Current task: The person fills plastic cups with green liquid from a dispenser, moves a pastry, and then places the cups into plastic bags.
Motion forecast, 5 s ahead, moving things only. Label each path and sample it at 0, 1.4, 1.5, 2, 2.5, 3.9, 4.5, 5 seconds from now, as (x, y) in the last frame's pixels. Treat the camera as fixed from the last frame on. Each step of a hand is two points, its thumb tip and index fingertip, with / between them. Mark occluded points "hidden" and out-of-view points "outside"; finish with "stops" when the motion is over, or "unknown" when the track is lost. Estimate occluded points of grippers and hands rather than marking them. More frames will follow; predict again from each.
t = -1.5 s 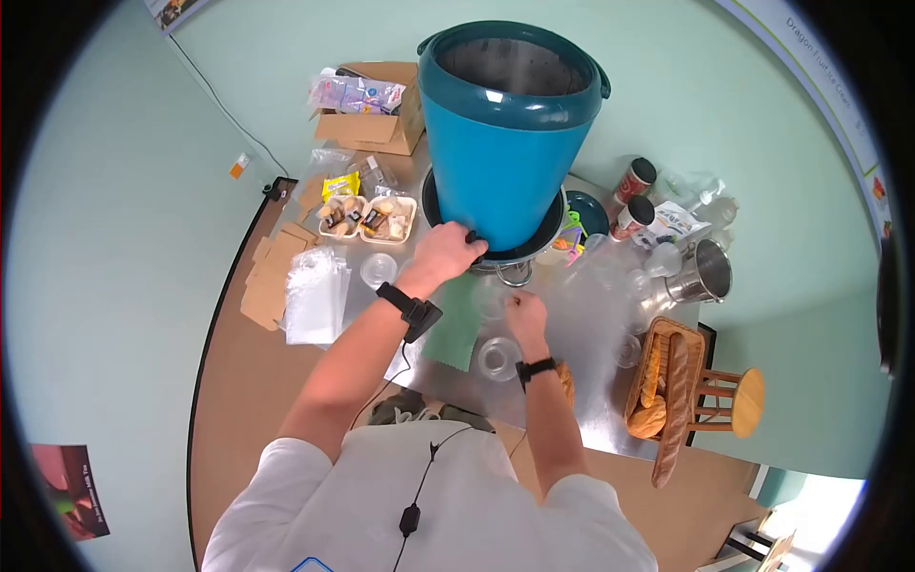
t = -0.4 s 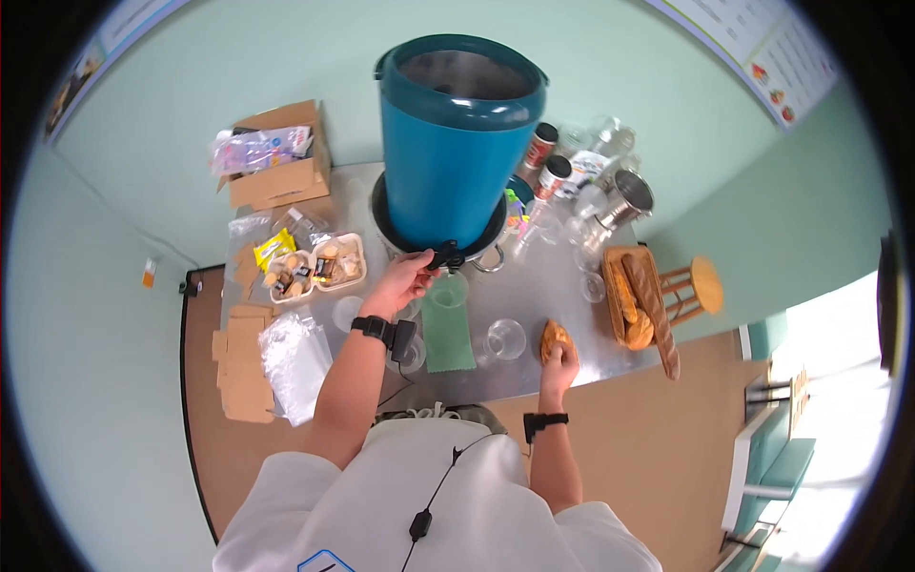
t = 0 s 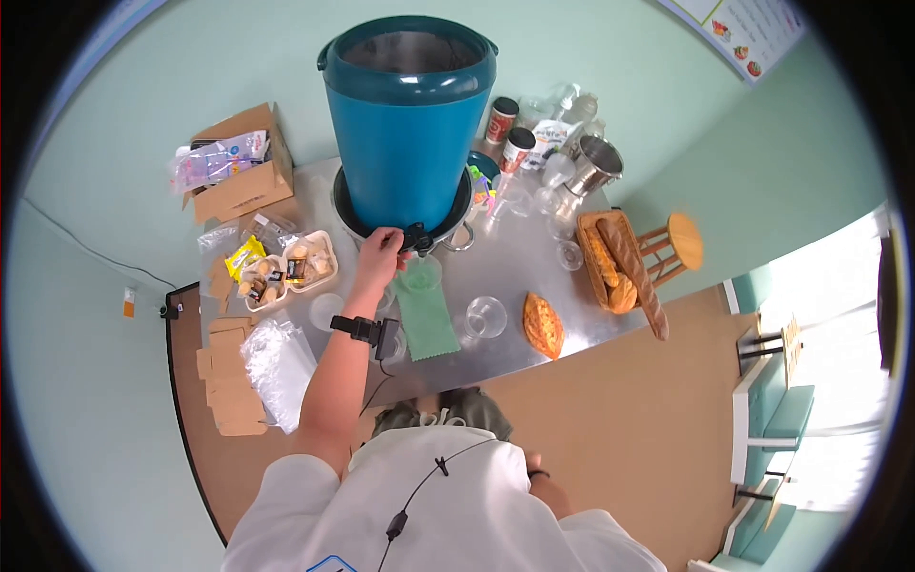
left hand: (401, 229)/(403, 238) (429, 238)/(424, 229) (431, 231)/(417, 232) (429, 228)/(418, 240) (427, 228)/(415, 239) (433, 228)/(419, 236) (429, 229)/(418, 235) (425, 229)/(414, 235)
right hand: (516, 447)/(521, 445) (544, 443)/(539, 447) (538, 444)/(533, 447) (540, 429)/(539, 430) stops

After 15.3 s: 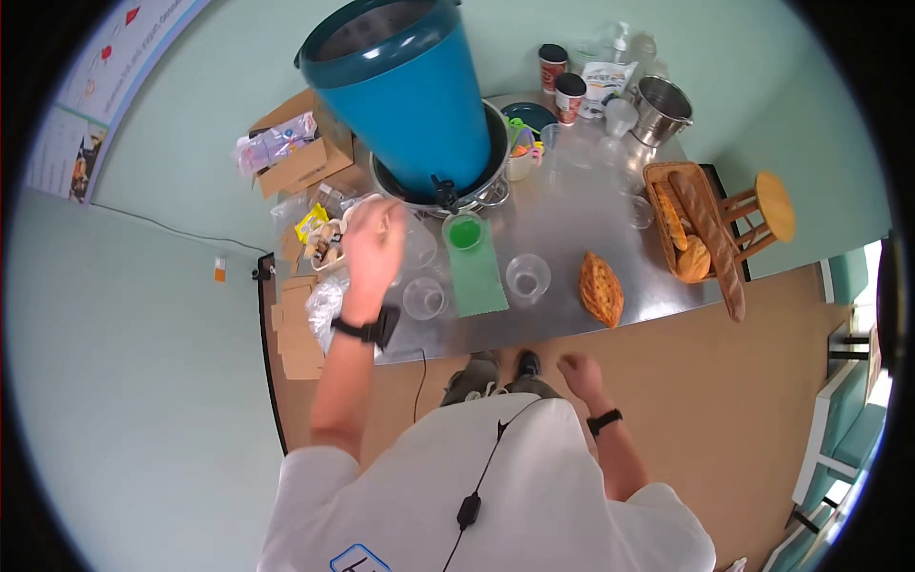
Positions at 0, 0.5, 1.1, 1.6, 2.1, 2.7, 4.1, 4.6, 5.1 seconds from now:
clear plastic cup: (465, 233) (457, 231) (533, 224) (574, 220) stops
clear plastic cup: (416, 247) (416, 247) (416, 247) (460, 233) stops
left hand: (399, 214)/(397, 214) (380, 379)/(384, 386) (392, 261)/(387, 267) (443, 236)/(440, 238) (419, 206)/(411, 213) (437, 210)/(437, 207) (455, 185)/(443, 197) stops
right hand: (560, 362)/(562, 360) (458, 251)/(470, 206) (526, 234)/(545, 201) (566, 231)/(590, 198) (592, 241)/(624, 216) (586, 289)/(603, 265) (595, 312)/(605, 310) (590, 305)/(592, 294) (591, 310)/(597, 308)

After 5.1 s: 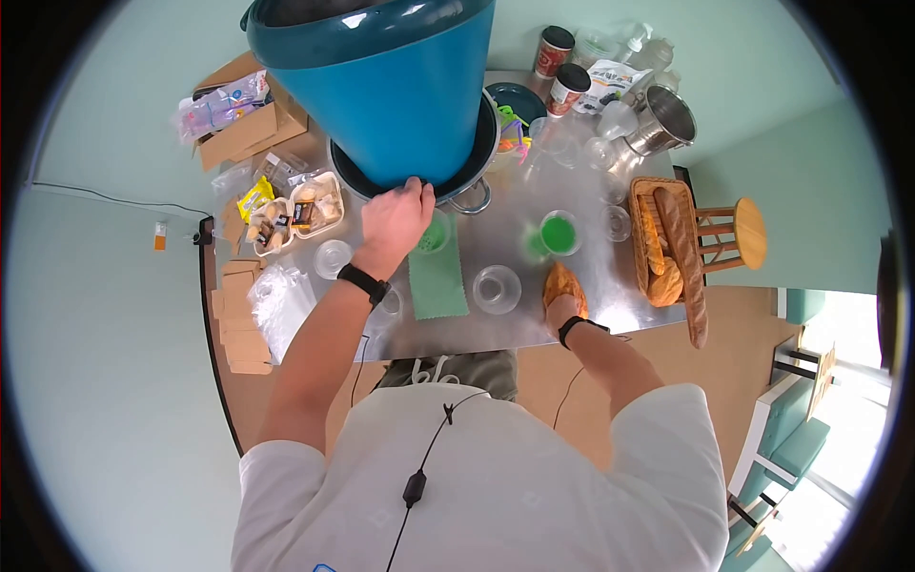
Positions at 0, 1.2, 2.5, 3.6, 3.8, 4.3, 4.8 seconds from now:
left hand: (426, 188)/(412, 198) (428, 188)/(414, 196) (444, 191)/(414, 204) stops

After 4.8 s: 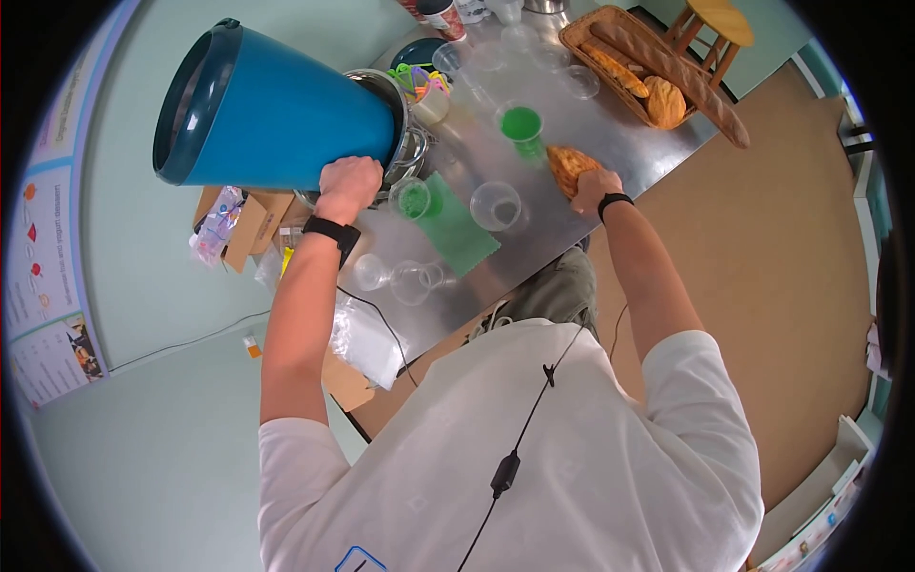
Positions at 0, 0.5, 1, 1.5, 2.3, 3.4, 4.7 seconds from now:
left hand: (376, 164)/(365, 181) (371, 164)/(364, 181) (373, 164)/(365, 181) (374, 163)/(365, 181) (372, 164)/(365, 181) (363, 183)/(365, 186) (368, 179)/(367, 181)

